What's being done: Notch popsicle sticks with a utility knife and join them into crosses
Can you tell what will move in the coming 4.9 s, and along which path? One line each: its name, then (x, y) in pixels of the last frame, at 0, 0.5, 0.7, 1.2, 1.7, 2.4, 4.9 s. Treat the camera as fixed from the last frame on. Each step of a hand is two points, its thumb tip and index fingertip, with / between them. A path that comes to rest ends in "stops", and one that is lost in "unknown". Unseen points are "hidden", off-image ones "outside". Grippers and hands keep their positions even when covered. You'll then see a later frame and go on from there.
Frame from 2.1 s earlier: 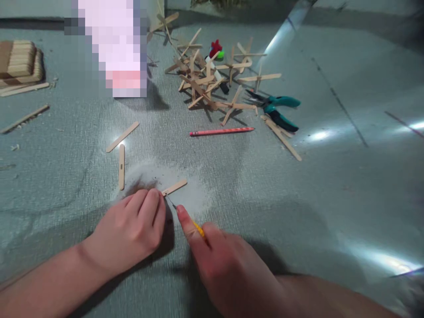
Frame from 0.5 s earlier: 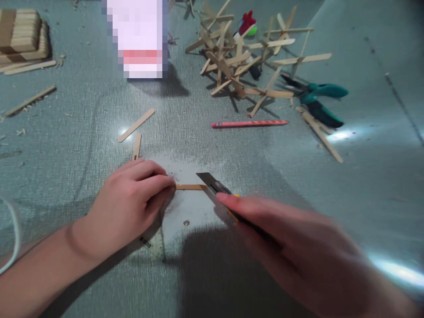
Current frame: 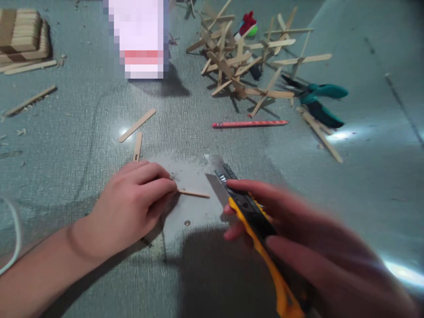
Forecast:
yellow and black utility knife: (257, 237) (307, 241) (293, 247) (264, 251) (253, 254) (228, 264) (192, 312)
wooden popsicle stick: (189, 193) (192, 207) (190, 208) (187, 208) (187, 209) (188, 210) hidden
left hand: (173, 193)/(176, 196) (175, 197)/(183, 202) (175, 197)/(184, 203) (177, 197)/(183, 204) (179, 195)/(179, 203) (177, 199)/(177, 203) unknown
right hand: (261, 224)/(230, 188) (239, 216)/(237, 214) (231, 217)/(211, 206) (215, 223)/(196, 217) (213, 226)/(192, 223) (205, 229)/(178, 228) (197, 313)/(187, 313)

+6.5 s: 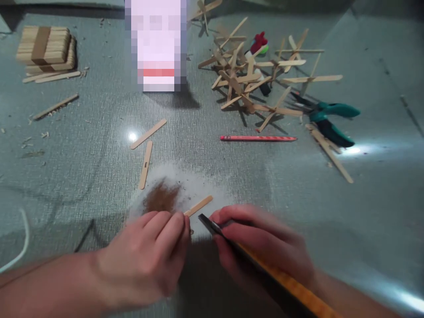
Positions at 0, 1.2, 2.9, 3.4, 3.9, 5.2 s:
yellow and black utility knife: (265, 269) (234, 263) hidden (229, 272) (259, 256) (272, 251)
left hand: (183, 232)/(189, 225) (187, 231)/(190, 239) (186, 226)/(188, 242) (190, 225)/(188, 243) (187, 230)/(188, 235) (181, 210)/(181, 225)
right hand: (221, 234)/(217, 241) (209, 243)/(190, 236) unknown

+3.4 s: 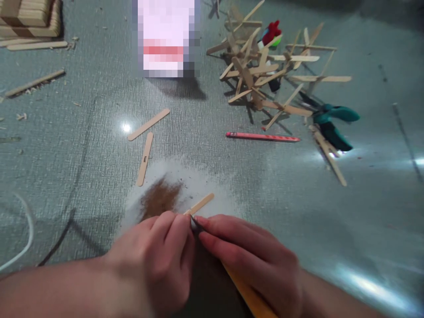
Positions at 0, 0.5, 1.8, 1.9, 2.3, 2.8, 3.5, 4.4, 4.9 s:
yellow and black utility knife: (238, 283) (269, 264) (287, 260) (286, 261) (275, 268) (281, 263) (275, 270) (330, 261) (323, 272)
wooden popsicle stick: (195, 208) (195, 207) (194, 212) (193, 213) (193, 213) (192, 212) (192, 213) (200, 219) (200, 218)
left hand: (194, 229)/(190, 247) (189, 234)/(188, 237) (184, 212)/(183, 227) (183, 212)/(181, 227) (182, 215)/(182, 229) (182, 212)/(182, 227) (179, 213)/(179, 229) (191, 225)/(188, 226) (192, 228)/(190, 221)
right hand: (216, 252)/(196, 246) (218, 233)/(211, 230) (213, 228)/(210, 232) (213, 231)/(210, 233) (209, 235)/(202, 235) (213, 234)/(207, 231) (213, 235)/(207, 236) (237, 215)/(238, 218) (224, 223)/(225, 231)

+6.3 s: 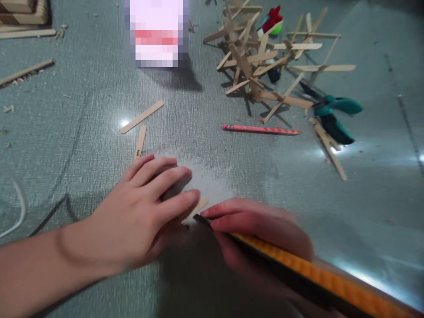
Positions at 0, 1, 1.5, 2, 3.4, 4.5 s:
yellow and black utility knife: (295, 267) (270, 280) (249, 288) (267, 283) (323, 266) (309, 284)
wooden popsicle stick: (193, 212) (182, 220) (180, 221) (181, 220) (191, 223) (188, 221)
left hand: (183, 218)/(197, 204) (175, 227)/(204, 199) (178, 226)/(203, 199) (181, 231)/(203, 200) (183, 234)/(180, 232) (177, 211)/(180, 217)
right hand: (217, 228)/(211, 239) (203, 234)/(195, 243) (198, 238)/(195, 255) (204, 235)/(198, 241) (216, 228)/(213, 236) (205, 226)/(199, 237)

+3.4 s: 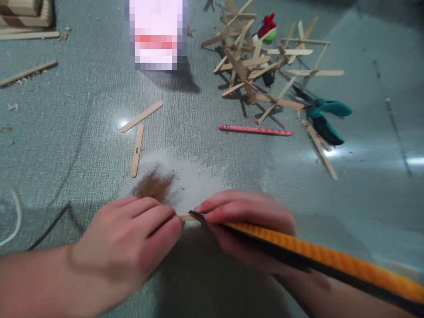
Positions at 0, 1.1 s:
yellow and black utility knife: (305, 253) (293, 269)
left hand: (179, 226)/(177, 227) (174, 207)/(178, 213)
right hand: (210, 222)/(208, 228) (200, 221)/(195, 229)

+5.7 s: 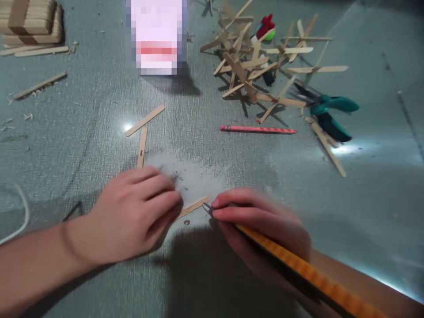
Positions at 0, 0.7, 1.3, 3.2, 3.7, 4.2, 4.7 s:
yellow and black utility knife: (291, 264) (301, 241) (268, 251) hidden hidden (248, 254) (270, 247)
wooden popsicle stick: (189, 208) (187, 199) (177, 213) (177, 212) (175, 214) (176, 213) (183, 211)
left hand: (179, 211)/(183, 206) (169, 220)/(204, 202) (179, 227)/(200, 196) (175, 225)/(200, 196) (176, 223)/(200, 195) (179, 225)/(197, 194) (174, 204)/(175, 217)
right hand: (223, 216)/(213, 224) (244, 225)/(246, 229) (204, 219)/(198, 228) unknown

